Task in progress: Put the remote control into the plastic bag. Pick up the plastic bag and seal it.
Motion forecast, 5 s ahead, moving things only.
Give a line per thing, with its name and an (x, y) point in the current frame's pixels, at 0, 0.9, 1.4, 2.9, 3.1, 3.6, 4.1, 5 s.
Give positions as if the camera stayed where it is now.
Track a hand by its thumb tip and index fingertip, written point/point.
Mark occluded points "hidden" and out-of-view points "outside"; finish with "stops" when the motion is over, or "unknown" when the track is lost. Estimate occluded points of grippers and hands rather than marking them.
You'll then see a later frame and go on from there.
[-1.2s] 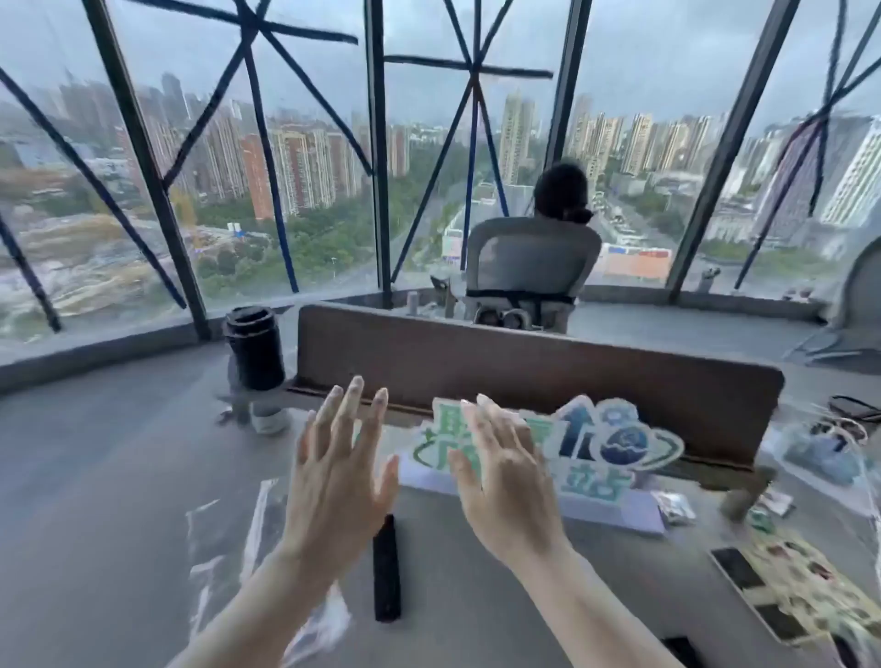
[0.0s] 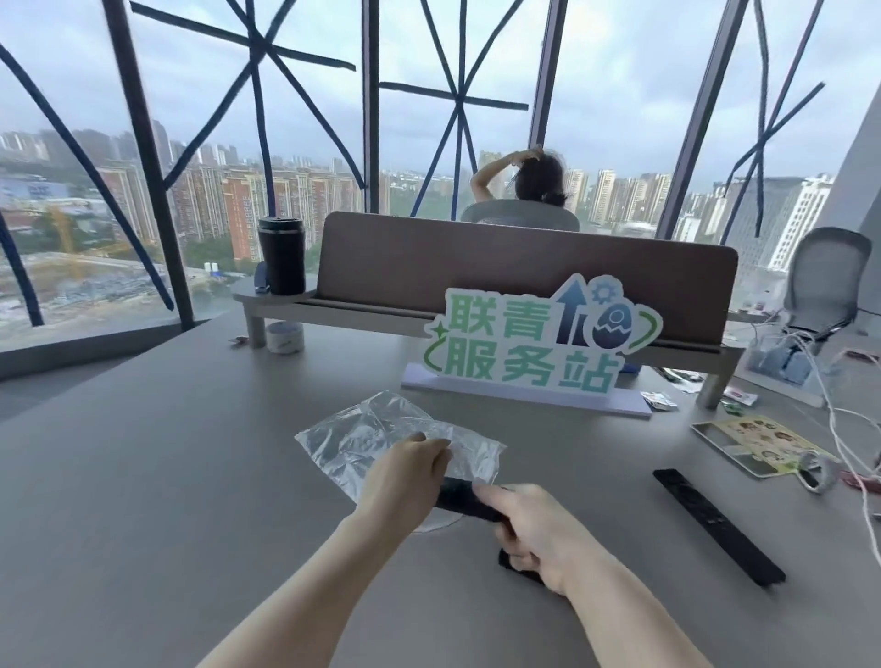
clear plastic zip bag: (392, 443) (519, 490) (550, 509) (592, 521) (651, 469) (731, 550) (851, 589) (856, 574)
black remote control: (471, 500) (507, 532) (507, 532) hidden hidden hidden hidden hidden
black remote control: (530, 569) (639, 547) (569, 521) hidden hidden hidden hidden hidden
black remote control: (719, 525) (719, 525) (704, 520) (588, 522) hidden hidden hidden hidden
left hand: (444, 443)/(444, 451) (585, 454)/(573, 473) (581, 485)/(564, 506) (500, 486)/(520, 456) (520, 356)/(534, 353) (530, 370)/(546, 362) (621, 379)/(625, 380) (644, 366)/(657, 380)
right hand: (474, 492)/(489, 517) (657, 533)/(686, 576) (747, 539)/(751, 541) (658, 496)/(641, 492) (706, 390)/(691, 376) (756, 356)/(749, 372) (689, 371)/(686, 347) (669, 352)/(673, 370)

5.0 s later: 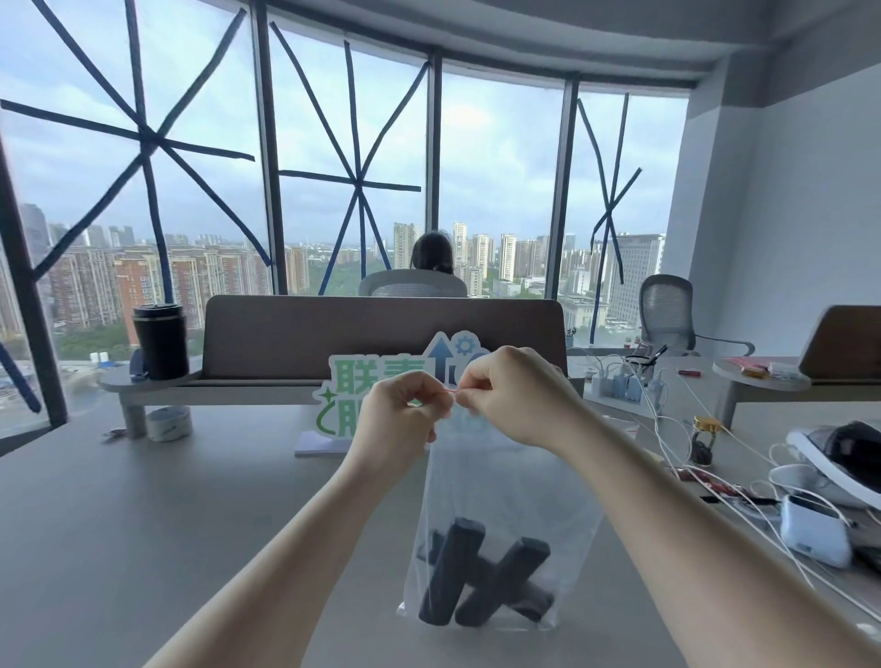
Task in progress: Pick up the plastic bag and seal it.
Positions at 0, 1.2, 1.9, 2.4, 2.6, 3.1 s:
clear plastic zip bag: (498, 512) (448, 498) (399, 491) (330, 497) (267, 444) (192, 470)
left hand: (441, 401)/(448, 411) (380, 396)/(391, 395) (313, 392)/(325, 387) (247, 393)/(250, 393) (189, 368)/(191, 363) (105, 465)/(119, 467)
right hand: (453, 388)/(460, 401) (504, 398)/(507, 412) (481, 391)/(500, 405) (395, 375)/(406, 397) (317, 342)/(323, 359) (233, 481)/(240, 492)

